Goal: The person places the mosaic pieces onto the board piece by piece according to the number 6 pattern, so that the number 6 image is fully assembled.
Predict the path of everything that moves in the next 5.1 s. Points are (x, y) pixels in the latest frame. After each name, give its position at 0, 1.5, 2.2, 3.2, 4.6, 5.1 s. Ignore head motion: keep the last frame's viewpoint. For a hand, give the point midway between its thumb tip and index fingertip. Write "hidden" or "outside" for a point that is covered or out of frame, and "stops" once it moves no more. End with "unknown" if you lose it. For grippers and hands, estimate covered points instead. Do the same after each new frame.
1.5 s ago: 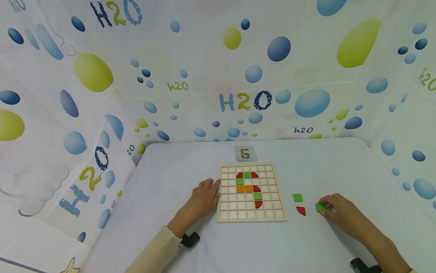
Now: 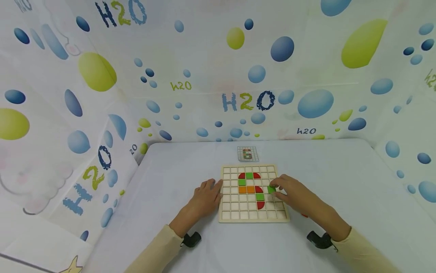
green square mosaic tile: (271, 190) (251, 205) stops
right hand: (266, 193) (246, 209) (246, 209) (298, 211) (296, 215) (296, 215)

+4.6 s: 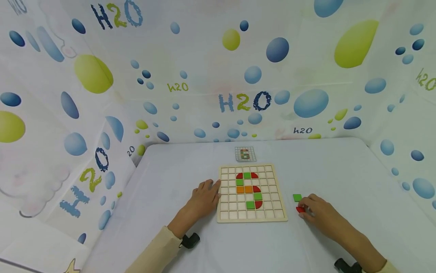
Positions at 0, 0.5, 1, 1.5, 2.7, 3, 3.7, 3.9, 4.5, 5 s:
red quarter-circle mosaic tile: (300, 209) (300, 208) (292, 203) (276, 195) (244, 198) (242, 201) stops
right hand: (293, 213) (293, 213) (285, 206) (270, 199) (237, 202) (235, 205) stops

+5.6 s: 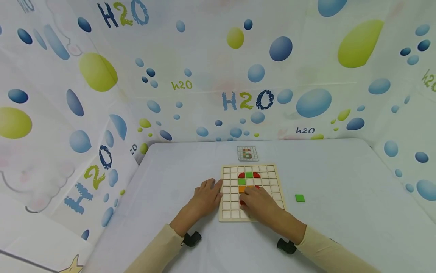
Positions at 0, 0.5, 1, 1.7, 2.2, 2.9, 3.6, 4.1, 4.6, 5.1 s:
green square mosaic tile: (300, 198) (300, 198) (300, 198) (300, 198) (300, 198) (300, 198) (300, 197) (297, 195) (282, 191) (264, 191)
right hand: (236, 207) (237, 207) (243, 200) (279, 183) (294, 192) (295, 199) (295, 200) (291, 197) (278, 192) (259, 193)

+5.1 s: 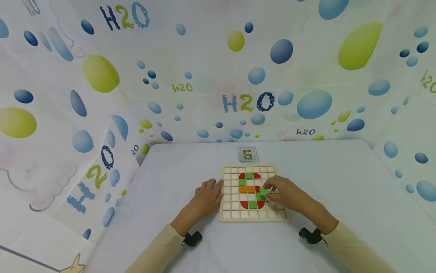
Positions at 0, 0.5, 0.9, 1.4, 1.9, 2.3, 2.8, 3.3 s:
green square mosaic tile: (264, 191) (253, 194) (248, 195) (245, 196) stops
right hand: (260, 193) (247, 195) (242, 198) (240, 199) stops

